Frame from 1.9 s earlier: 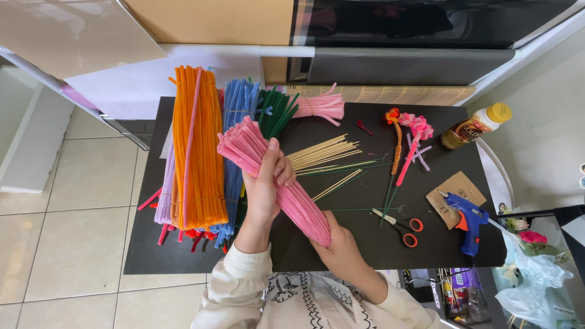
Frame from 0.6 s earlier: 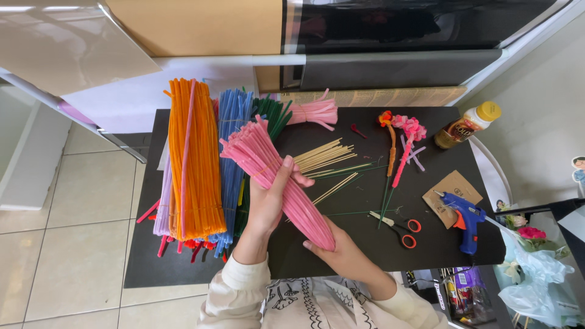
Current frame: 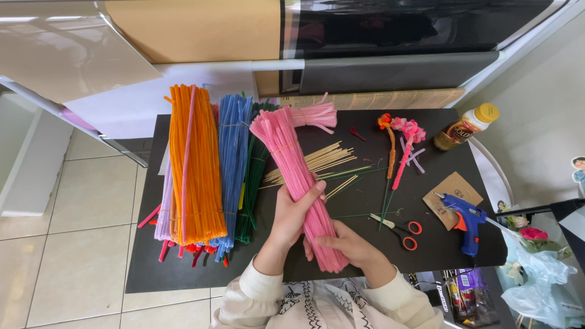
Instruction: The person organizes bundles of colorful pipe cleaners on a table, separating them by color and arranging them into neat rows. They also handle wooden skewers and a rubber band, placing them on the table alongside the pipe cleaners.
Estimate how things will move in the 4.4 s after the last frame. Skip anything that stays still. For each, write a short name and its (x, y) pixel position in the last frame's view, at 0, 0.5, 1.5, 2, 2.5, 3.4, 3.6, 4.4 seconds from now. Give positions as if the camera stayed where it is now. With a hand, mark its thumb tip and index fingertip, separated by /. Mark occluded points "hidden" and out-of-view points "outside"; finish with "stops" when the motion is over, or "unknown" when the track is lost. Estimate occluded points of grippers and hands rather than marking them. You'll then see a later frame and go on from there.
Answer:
bright pink pipe cleaner bundle: (300, 187) (304, 189) (296, 188) (295, 187) (295, 187) (288, 201) (285, 206) (306, 198)
left hand: (323, 186)/(318, 179) (325, 182)/(320, 179) (309, 183)/(311, 198) (311, 184)/(311, 197) (309, 183)/(308, 195) (303, 217)/(310, 196) (309, 236)/(312, 212) (323, 221)/(326, 211)
right hand: (314, 242)/(302, 238) (304, 253)/(303, 239) (297, 242)/(303, 239) (296, 245)/(303, 240) (295, 245)/(304, 243) (293, 255)/(307, 261) (301, 267)/(303, 266) (305, 248)/(307, 247)

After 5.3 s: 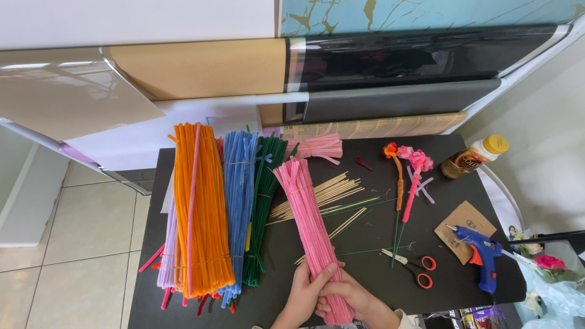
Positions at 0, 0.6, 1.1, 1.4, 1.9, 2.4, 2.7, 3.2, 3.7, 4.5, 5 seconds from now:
bright pink pipe cleaner bundle: (314, 235) (312, 235) (312, 235) (312, 236) (312, 236) (312, 236) (315, 238) (313, 242) (312, 241) (315, 239) (329, 240)
bright orange pipe cleaner bundle: (202, 208) (202, 208) (202, 208) (202, 208) (202, 208) (202, 208) (202, 208) (202, 208) (239, 185) (272, 184) (286, 185)
tan pipe cleaner bundle: hidden hidden hidden hidden hidden hidden hidden hidden (218, 204) (244, 201) (258, 199)
left hand: (333, 261)/(334, 249) (332, 261)/(333, 248) (331, 261)/(332, 248) (331, 261)/(332, 248) (331, 262)/(332, 248) (331, 262)/(331, 249) (333, 271)/(334, 255) (199, 241)/(160, 212) (247, 234)/(234, 203) (289, 238)/(286, 206) (308, 245)/(297, 214)
right hand: (314, 289)/(318, 292) (314, 290)/(318, 292) (313, 288)/(316, 290) (314, 289)/(318, 291) (314, 289)/(318, 293) (313, 289)/(317, 291) (312, 297)/(316, 297) (308, 297)/(306, 290) (308, 296)/(305, 290) (309, 293)/(312, 295) (323, 289)/(321, 284)

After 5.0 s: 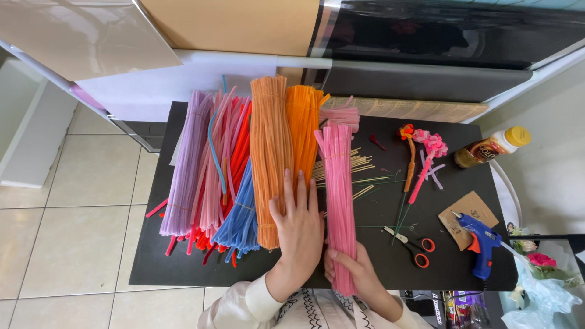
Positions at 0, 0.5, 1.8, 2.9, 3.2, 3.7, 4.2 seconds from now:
bright pink pipe cleaner bundle: (340, 208) (360, 209) (416, 199) (338, 201) stops
bright orange pipe cleaner bundle: (303, 149) (312, 191) stops
tan pipe cleaner bundle: (271, 162) (285, 163) (317, 173) (347, 173) stops
left hand: (318, 211)/(312, 179) (304, 217)/(265, 182) (335, 254)/(336, 221) (208, 209)/(204, 203) (204, 209)/(203, 203) (200, 211)/(202, 216) (195, 235)/(194, 234)
right hand: (329, 253)/(327, 249) (359, 251)/(366, 243) (412, 248)/(396, 229) (351, 241)/(328, 236) stops

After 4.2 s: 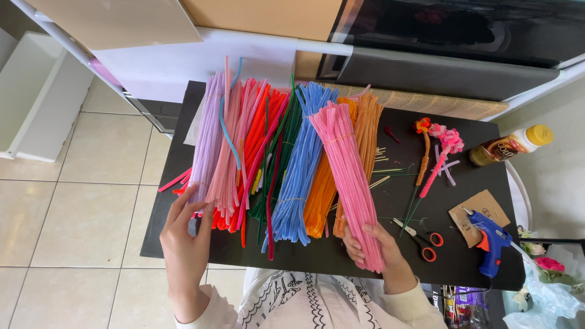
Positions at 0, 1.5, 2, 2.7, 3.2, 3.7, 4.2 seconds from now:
bright pink pipe cleaner bundle: (352, 186) (352, 186) (353, 187) (424, 184) (394, 162) (383, 145) (415, 136)
tan pipe cleaner bundle: (367, 151) (367, 151) (367, 151) (367, 151) (367, 151) (376, 169) (387, 153)
blue pipe cleaner bundle: (301, 164) (301, 164) (301, 164) (301, 164) (310, 153) (297, 155) (291, 141)
left hand: (211, 208)/(210, 208) (190, 209)/(186, 202) (200, 212)/(190, 201) (224, 196)/(203, 170) (316, 203)/(301, 163) (297, 193)/(281, 152) (298, 184)/(283, 144)
right hand: (363, 226)/(340, 221) (364, 225)/(341, 220) (364, 227)/(341, 221) (419, 240)/(393, 223) (363, 198)/(381, 184) (362, 192)/(372, 175) (371, 192)/(384, 160)

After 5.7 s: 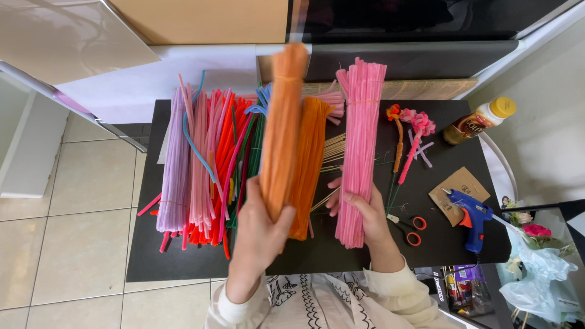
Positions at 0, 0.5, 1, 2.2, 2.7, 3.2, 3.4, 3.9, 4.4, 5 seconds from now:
bright pink pipe cleaner bundle: (358, 154) (363, 159) (344, 168) (285, 177) (283, 189) (278, 192) (275, 196) (275, 197) (230, 215) (131, 239)
pale pink pipe cleaner bundle: (324, 101) (324, 101) (324, 101) (324, 101) (324, 101) (325, 99) (320, 94) (310, 69) (291, 39) (238, 155)
tan pipe cleaner bundle: (282, 137) (255, 152) (239, 163) stops
loose bunch of light pink pipe cleaners: (201, 161) (201, 161) (200, 160) (192, 183) stops
left hand: (288, 205)/(270, 181) (273, 191)/(244, 161) (208, 200)/(194, 191) (249, 220)/(220, 185) (283, 195)/(272, 173) (281, 197)/(268, 177) (278, 202)/(268, 179) (278, 204)/(267, 182) (250, 240)/(235, 213) (141, 254)/(141, 229)
right hand: (343, 194)/(340, 168) (353, 192)/(349, 170) (340, 210)/(329, 183) (292, 222)/(285, 195) (343, 120)/(331, 91) (333, 122)/(325, 102) (335, 114)/(330, 100) (362, 61)/(345, 42) (363, 79)/(380, 51) (289, 203)/(285, 191)

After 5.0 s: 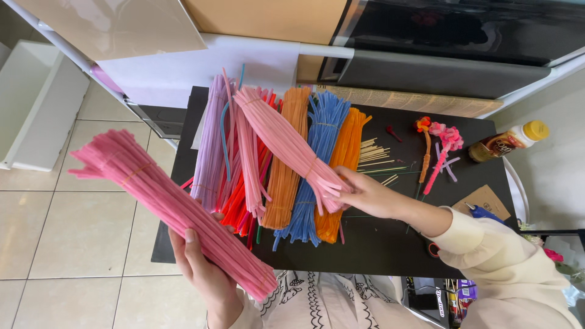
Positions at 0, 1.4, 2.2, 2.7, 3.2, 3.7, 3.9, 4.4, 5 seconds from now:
bright pink pipe cleaner bundle: (181, 216) (245, 197) (245, 199) (240, 200) (187, 216) (238, 200) (309, 186) (390, 177) (384, 178)
pale pink pipe cleaner bundle: (288, 146) (274, 157) (276, 157) (273, 158) (276, 151) (274, 156) stops
loose bunch of light pink pipe cleaners: (249, 160) (249, 160) (249, 160) (249, 160) (249, 160) (249, 160) (249, 160) (253, 150) (236, 143)
left hand: (190, 231)/(189, 208) (265, 190)/(258, 192) (262, 190)/(254, 189) (264, 196)/(253, 192) (204, 210)/(197, 190) (233, 210)/(233, 184) (312, 214)/(291, 168) (265, 167)/(251, 153) (249, 157)/(246, 147)
right hand: (328, 199)/(322, 187) (291, 205)/(290, 189) (296, 201)/(290, 185) (289, 202)/(286, 187) (296, 186)/(289, 164) (325, 238)/(309, 195) (330, 254)/(323, 201) (390, 216)/(384, 187) (384, 214)/(377, 185)

